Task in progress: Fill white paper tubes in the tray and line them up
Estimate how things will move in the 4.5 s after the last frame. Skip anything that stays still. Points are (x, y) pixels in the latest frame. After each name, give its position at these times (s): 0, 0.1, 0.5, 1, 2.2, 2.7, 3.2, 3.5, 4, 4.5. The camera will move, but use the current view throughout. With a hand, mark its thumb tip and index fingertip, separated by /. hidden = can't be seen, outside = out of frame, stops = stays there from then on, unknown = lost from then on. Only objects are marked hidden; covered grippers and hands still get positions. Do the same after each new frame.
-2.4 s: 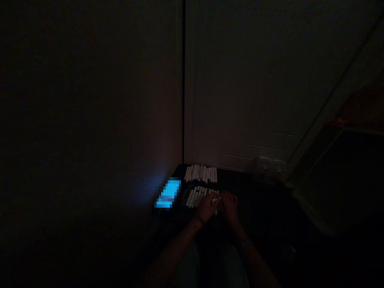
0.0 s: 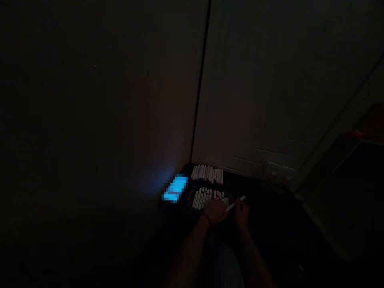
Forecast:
left hand: (230, 213)/(227, 210) (230, 213)/(227, 210) (229, 213)/(226, 210) (228, 213)/(227, 207) (229, 215)/(225, 204) (230, 216)/(228, 205) (230, 214)/(227, 208) (230, 214)/(227, 202) (231, 215)/(230, 200) (230, 213)/(230, 200)

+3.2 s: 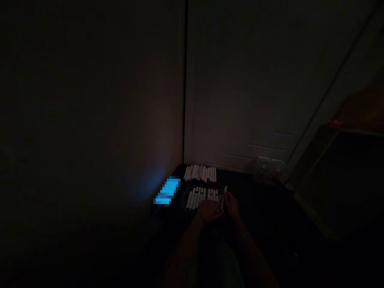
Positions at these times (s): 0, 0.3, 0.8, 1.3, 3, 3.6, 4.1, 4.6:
left hand: (224, 211)/(221, 205) (224, 211)/(221, 199) (225, 212)/(223, 197) (224, 210)/(223, 197) (220, 204)/(218, 202) (222, 207)/(219, 207) (224, 211)/(218, 202) (221, 218)/(220, 202)
right hand: (225, 193)/(222, 195) (227, 192)/(223, 193) (231, 191)/(228, 193) (230, 193)/(226, 192) (234, 191)/(228, 195) stops

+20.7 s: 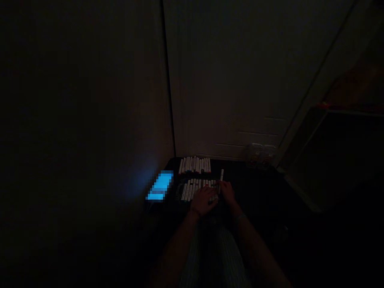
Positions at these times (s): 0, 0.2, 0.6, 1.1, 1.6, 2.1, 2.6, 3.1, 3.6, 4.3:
white paper tube: (221, 181) (221, 181) (221, 184) (220, 187) (221, 187) (221, 188) (220, 188) stops
right hand: (221, 181)/(218, 184) (221, 181)/(219, 184) (221, 181)/(218, 184) (221, 181)/(218, 185) (222, 180)/(218, 184) (220, 180)/(221, 177) (220, 181)/(222, 176) (222, 180)/(222, 175) (221, 180)/(221, 177) (221, 182)/(219, 179)

